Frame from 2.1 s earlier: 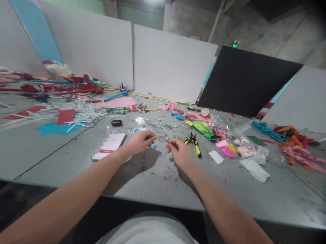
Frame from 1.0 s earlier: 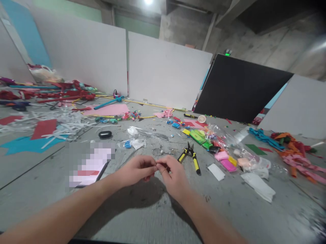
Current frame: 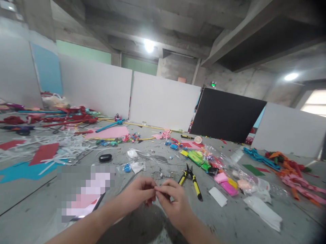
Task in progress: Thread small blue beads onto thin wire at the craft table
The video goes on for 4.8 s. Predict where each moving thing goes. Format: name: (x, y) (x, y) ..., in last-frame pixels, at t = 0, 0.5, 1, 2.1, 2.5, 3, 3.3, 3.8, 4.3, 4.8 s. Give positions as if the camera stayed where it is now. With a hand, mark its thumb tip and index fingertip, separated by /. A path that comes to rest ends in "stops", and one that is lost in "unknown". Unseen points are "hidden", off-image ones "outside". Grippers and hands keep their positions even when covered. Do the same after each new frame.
thin wire: (155, 188) (154, 193) (154, 194) (156, 192) (156, 194) (158, 190) (159, 190) (158, 198) (161, 193) (161, 192)
left hand: (157, 194)/(156, 195) (153, 198)/(153, 199) (156, 196)/(153, 198) (158, 195)/(154, 197) (160, 199)/(157, 201) (160, 195)/(158, 197) (159, 197)/(157, 199) (158, 203)/(153, 206) (158, 193)/(153, 196) (157, 190)/(153, 193)
right hand: (157, 193)/(151, 191) (155, 197)/(152, 196) (156, 196)/(153, 196) (160, 193)/(155, 197) (157, 195)/(156, 198) (160, 195)/(154, 192) (160, 194)/(156, 193) (155, 203)/(160, 200) (163, 191)/(165, 191) (160, 192)/(162, 193)

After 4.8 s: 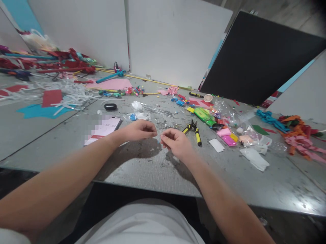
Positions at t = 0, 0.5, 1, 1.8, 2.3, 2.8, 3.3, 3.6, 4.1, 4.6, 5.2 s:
left hand: (157, 135)/(154, 137) (156, 135)/(152, 137) (155, 135)/(153, 137) (156, 139)/(156, 139) (157, 139)/(155, 139) (157, 139)/(156, 140) (158, 139)/(156, 140) (160, 143)/(157, 143) (158, 141)/(156, 143) (157, 141)/(156, 142) (156, 139)/(156, 141)
right hand: (159, 136)/(161, 137) (163, 137)/(168, 145) (158, 141)/(157, 142) (160, 137)/(159, 142) (160, 139)/(154, 138) (161, 136)/(158, 140) (160, 137)/(160, 140) (156, 141)/(160, 142) (157, 141)/(154, 140) stops

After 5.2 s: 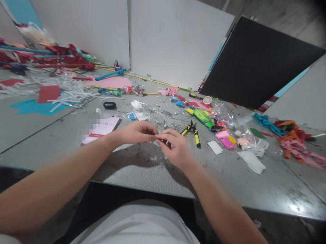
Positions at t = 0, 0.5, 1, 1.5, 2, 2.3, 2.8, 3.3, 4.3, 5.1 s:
right hand: (159, 140)/(154, 139) (158, 141)/(153, 138) (156, 141)/(156, 143) (161, 138)/(158, 139) (157, 141)/(158, 143) (160, 138)/(157, 141) (160, 138)/(157, 142) (157, 141)/(152, 140) (157, 141)/(156, 141) (159, 138)/(162, 141)

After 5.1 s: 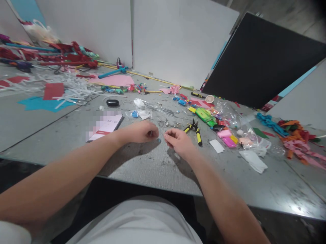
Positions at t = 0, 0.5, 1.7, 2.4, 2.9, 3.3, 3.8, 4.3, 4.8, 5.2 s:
small blue bead: (159, 140) (160, 139) (161, 128) (162, 132) (162, 133) (162, 133) (162, 132) (162, 133) stops
left hand: (154, 139)/(156, 139) (159, 140)/(161, 143) (163, 132)/(161, 129) (162, 135)/(160, 132) (163, 137)/(160, 133) (163, 137)/(160, 133) (163, 136)/(160, 133) (162, 138)/(161, 134) (161, 139)/(162, 135) (160, 140)/(163, 138)

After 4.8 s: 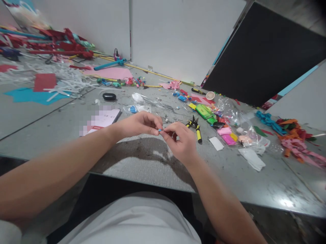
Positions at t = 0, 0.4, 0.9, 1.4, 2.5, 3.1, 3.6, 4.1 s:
small blue bead: (160, 131) (160, 132) (159, 134) (160, 131) hidden hidden (155, 137) (155, 137)
thin wire: (161, 131) (161, 133) (161, 135) (175, 122) (164, 126) (165, 126) (164, 127) (159, 125)
left hand: (160, 136)/(161, 132) (159, 137)/(162, 135) (159, 140)/(164, 137) (161, 134)/(162, 134) (154, 129)/(156, 126) (156, 130)/(160, 128) (151, 125)/(154, 123) (161, 126)/(161, 128)
right hand: (162, 132)/(164, 135) (160, 134)/(163, 135) (157, 135)/(161, 137) (176, 118)/(174, 131) (164, 127)/(164, 130) (167, 126)/(169, 131) (164, 129)/(165, 130) (159, 127)/(159, 127)

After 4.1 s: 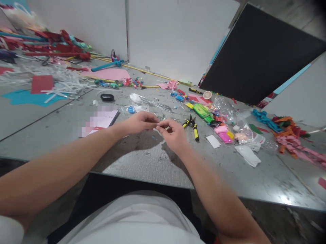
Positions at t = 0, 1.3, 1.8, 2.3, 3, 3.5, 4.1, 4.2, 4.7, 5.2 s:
small blue bead: (154, 136) (154, 136) (154, 136) (154, 136) (154, 137) (158, 129) stops
thin wire: (157, 125) (156, 126) (156, 128) (158, 127) (158, 130) (170, 124) (160, 130) stops
left hand: (159, 126)/(158, 128) (157, 130)/(156, 131) (157, 132)/(155, 132) (159, 133)/(159, 129) (152, 139)/(156, 139) (158, 132)/(159, 130) (158, 132)/(157, 128) (157, 132)/(156, 128) (158, 135)/(156, 130) (158, 135)/(155, 131)
right hand: (157, 127)/(157, 127) (158, 129)/(155, 130) (157, 129)/(156, 131) (156, 128)/(159, 129) (156, 131)/(157, 131) (172, 119)/(169, 132) (160, 132)/(159, 137) (159, 133)/(158, 138) (158, 134)/(160, 140) (158, 133)/(160, 140)

